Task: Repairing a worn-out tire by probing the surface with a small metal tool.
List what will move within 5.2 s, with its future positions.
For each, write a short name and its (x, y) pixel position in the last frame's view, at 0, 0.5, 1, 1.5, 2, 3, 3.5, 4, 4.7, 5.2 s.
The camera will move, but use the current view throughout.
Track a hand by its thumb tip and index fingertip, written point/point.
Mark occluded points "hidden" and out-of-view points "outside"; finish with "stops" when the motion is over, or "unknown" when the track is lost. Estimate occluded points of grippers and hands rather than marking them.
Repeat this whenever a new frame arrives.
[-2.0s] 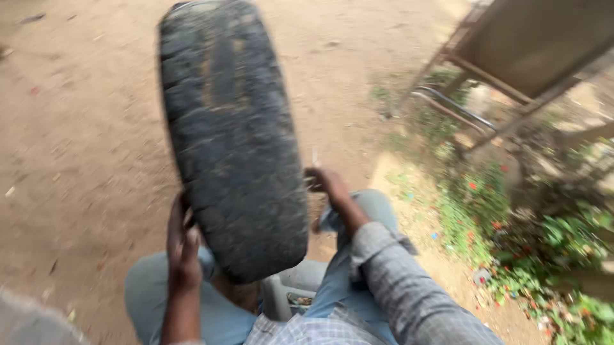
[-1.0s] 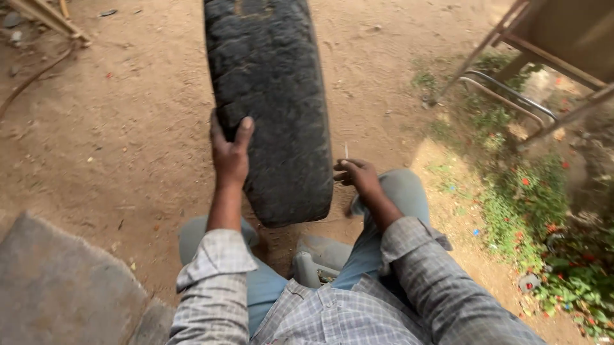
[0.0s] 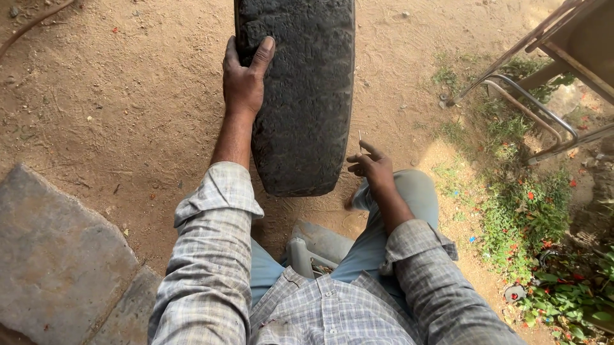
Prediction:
worn black tire: (299, 67) (297, 66) (293, 64) (294, 62) (296, 63) (294, 52) (293, 55) (292, 58) (287, 47) (290, 52)
thin metal probe tool: (361, 143) (361, 128) (354, 124) (355, 123) (354, 115) (349, 107) (356, 106) (353, 109) (350, 101) (348, 107)
left hand: (270, 46)/(230, 39) (268, 47)/(236, 38) (264, 45)/(228, 38) (264, 43)/(226, 38) (267, 45)/(230, 36) (268, 40)/(228, 35) (266, 39)/(225, 36) (264, 38)/(234, 26) (261, 34)/(228, 26) (264, 32)/(229, 24)
right hand: (360, 156)/(360, 143) (366, 141)/(366, 142) (360, 141)/(359, 131) (362, 138)/(361, 129) (361, 128)/(357, 121) (360, 116)/(354, 109) (367, 109)/(361, 105) (365, 118)/(358, 113) (358, 107)/(355, 102) (356, 116)/(352, 111)

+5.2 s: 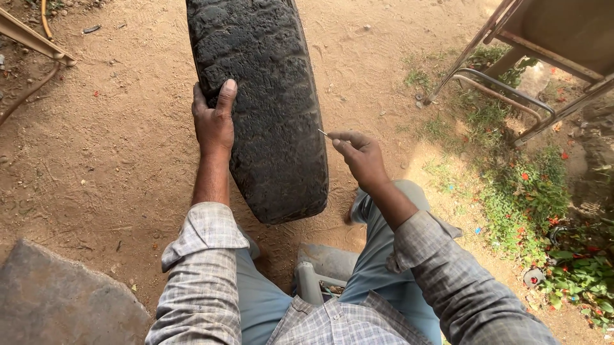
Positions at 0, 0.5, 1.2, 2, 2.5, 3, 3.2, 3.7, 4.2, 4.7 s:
right hand: (335, 143)/(331, 138) (332, 146)/(329, 139) (331, 148)/(329, 140) (329, 149)/(329, 138) (326, 150)/(328, 138) (324, 150)/(328, 139) (323, 150)/(327, 138) (321, 149)/(326, 137) (313, 151)/(325, 137) (335, 155)/(338, 141)

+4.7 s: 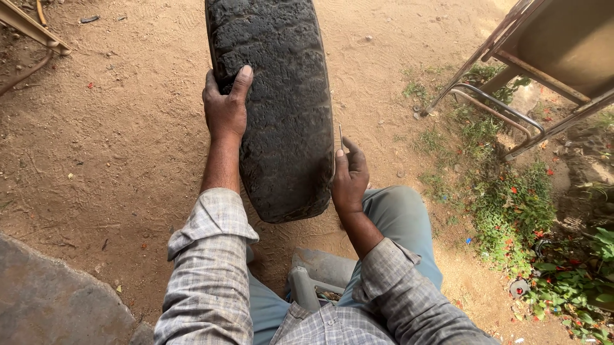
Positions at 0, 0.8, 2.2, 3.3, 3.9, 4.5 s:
thin metal probe tool: (341, 137) (329, 145) (335, 141) (330, 129) stops
right hand: (341, 153)/(345, 139) (336, 161)/(332, 149) (340, 154)/(337, 144) (345, 140)/(341, 141) (341, 133)/(335, 130) (336, 137)/(334, 130)

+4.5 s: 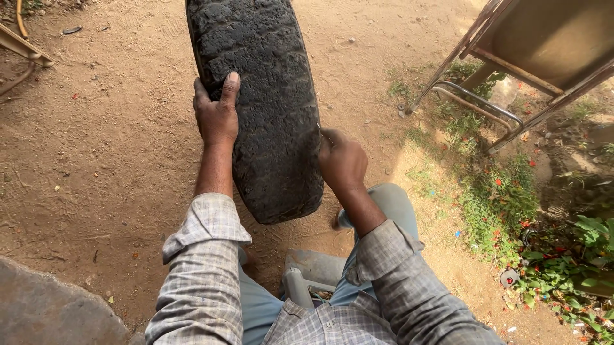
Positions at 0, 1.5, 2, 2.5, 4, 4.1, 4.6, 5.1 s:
thin metal probe tool: (319, 127) (321, 126) (325, 134) (330, 135) (319, 125) stops
right hand: (326, 138)/(325, 132) (326, 146)/(326, 129) (331, 146)/(326, 132) (336, 148)/(331, 135) (330, 130)/(325, 125) (335, 128)/(324, 127) (330, 134)/(325, 130) (327, 134)/(324, 128)

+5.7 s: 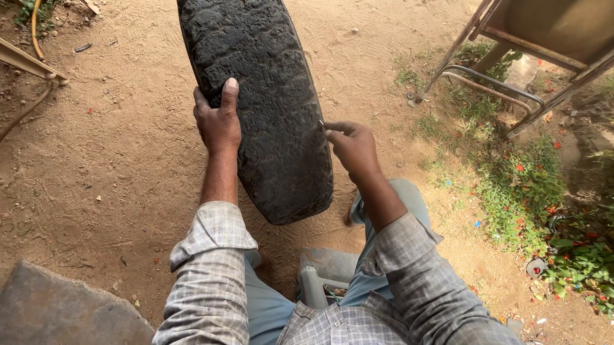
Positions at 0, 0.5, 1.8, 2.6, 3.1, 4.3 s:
right hand: (328, 134)/(325, 128) (324, 135)/(323, 127) (317, 139)/(320, 125) (313, 141)/(320, 125) stops

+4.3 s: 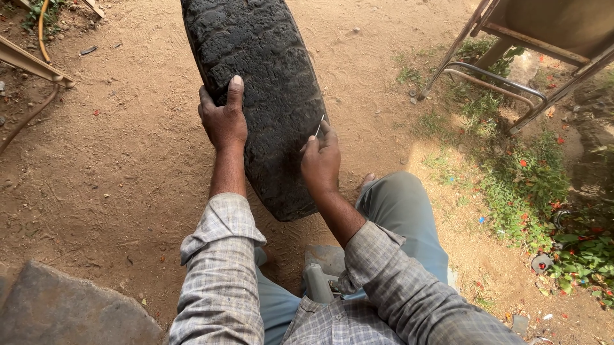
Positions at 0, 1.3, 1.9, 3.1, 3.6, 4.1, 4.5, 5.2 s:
thin metal probe tool: (319, 127) (328, 125) hidden (321, 118) (328, 119) hidden hidden (342, 132)
right hand: (313, 138)/(324, 122) (333, 140)/(332, 128) (341, 120)/(331, 119) (321, 137)/(325, 118) (340, 119)/(348, 132) (318, 95)/(334, 108) (300, 122)/(310, 117) (348, 149)/(347, 136)

